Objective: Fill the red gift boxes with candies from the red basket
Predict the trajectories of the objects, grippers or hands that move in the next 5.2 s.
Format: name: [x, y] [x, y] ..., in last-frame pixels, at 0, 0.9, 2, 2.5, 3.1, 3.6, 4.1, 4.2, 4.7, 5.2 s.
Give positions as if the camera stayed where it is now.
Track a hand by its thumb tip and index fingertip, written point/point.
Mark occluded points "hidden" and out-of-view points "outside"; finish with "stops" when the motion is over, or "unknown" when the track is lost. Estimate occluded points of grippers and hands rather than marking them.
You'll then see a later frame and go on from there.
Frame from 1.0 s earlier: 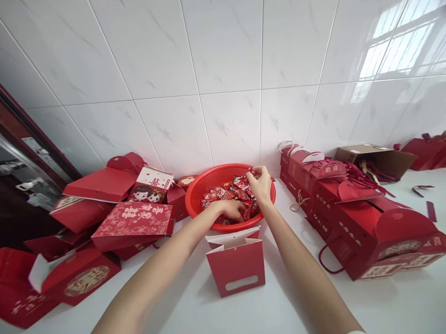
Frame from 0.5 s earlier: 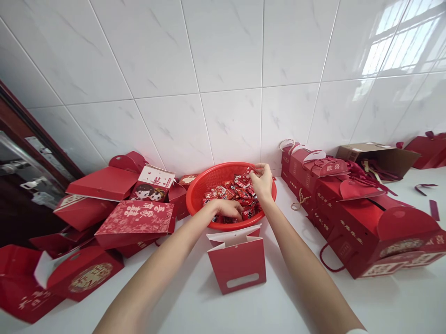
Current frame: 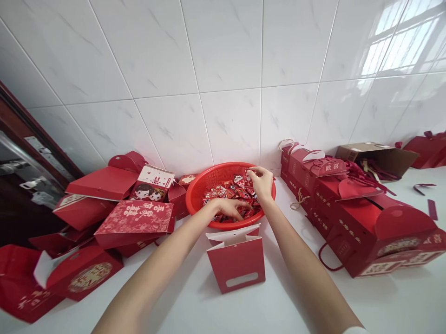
small red wrapped candy: hidden hidden hidden hidden hidden hidden hidden hidden [239, 182] [246, 175]
left hand: [243, 224]/[253, 216] [253, 209]/[245, 209] [235, 182]/[233, 189] [238, 194]/[239, 183] [255, 212]/[255, 202] [251, 215]/[254, 207] [250, 209]/[254, 208] [250, 210]/[254, 209] [250, 186]/[244, 191] [246, 173]/[235, 182]

